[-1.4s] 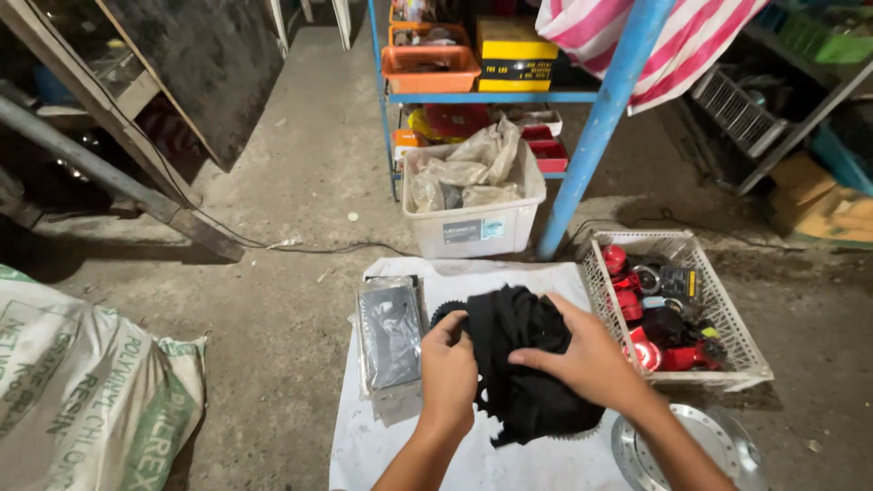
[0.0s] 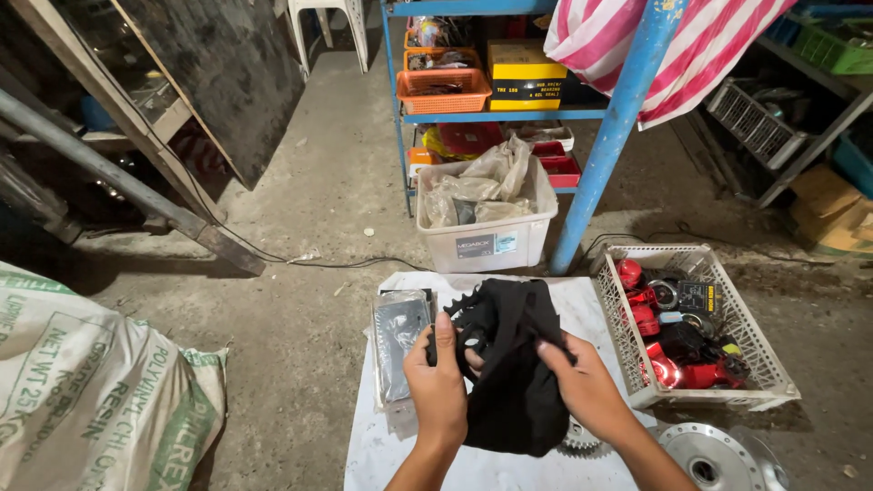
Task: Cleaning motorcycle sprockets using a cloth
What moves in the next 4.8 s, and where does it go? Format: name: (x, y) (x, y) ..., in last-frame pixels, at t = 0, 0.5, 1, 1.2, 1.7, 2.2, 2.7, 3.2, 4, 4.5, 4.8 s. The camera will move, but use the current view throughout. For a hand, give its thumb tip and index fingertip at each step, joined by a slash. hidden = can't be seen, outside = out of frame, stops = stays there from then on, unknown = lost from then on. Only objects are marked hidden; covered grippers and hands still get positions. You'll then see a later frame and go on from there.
black cloth: (518, 368) (527, 376) (538, 384) (536, 386) (545, 389) (537, 389) (547, 390) (567, 353) (512, 363) (521, 369) (506, 363)
black toothed sprocket: (471, 334) (476, 339) (485, 363) (480, 350) (494, 363) (483, 349) (501, 360) (510, 338) (494, 357) (484, 369) (481, 368)
left hand: (442, 320)/(466, 341) (448, 323)/(470, 342) (467, 338)/(484, 354) (454, 333)/(478, 349) (473, 351)/(490, 361) (446, 336)/(474, 353) (466, 346)/(490, 362) (476, 326)/(504, 325) (452, 323)/(505, 329) (472, 328)/(527, 331) (455, 326)/(511, 327)
right hand: (545, 349)/(527, 345) (569, 354)/(547, 350) (582, 345)/(547, 361) (578, 351)/(548, 362) (585, 342)/(543, 356) (582, 359)/(550, 354) (595, 353)/(559, 376) (608, 350)/(586, 354) (561, 383)/(522, 332) (561, 370)/(529, 353) (547, 373)/(520, 329)

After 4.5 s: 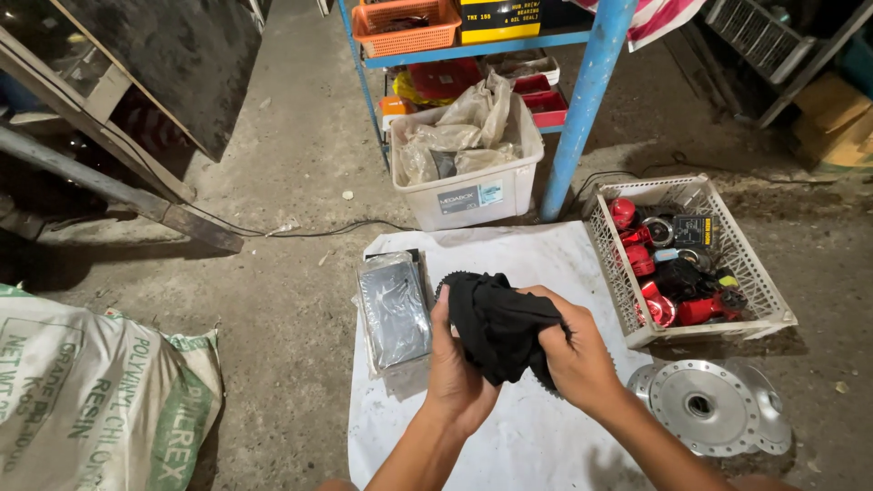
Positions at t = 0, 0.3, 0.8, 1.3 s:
black cloth: (501, 327) (484, 322) (497, 331) (479, 324)
left hand: (443, 290)/(505, 286) (426, 290)/(487, 284) (431, 294)/(488, 290) (420, 292)/(480, 291)
right hand: (542, 324)/(508, 310) (528, 328)/(497, 285) (539, 325)/(513, 319) (530, 329)/(492, 301)

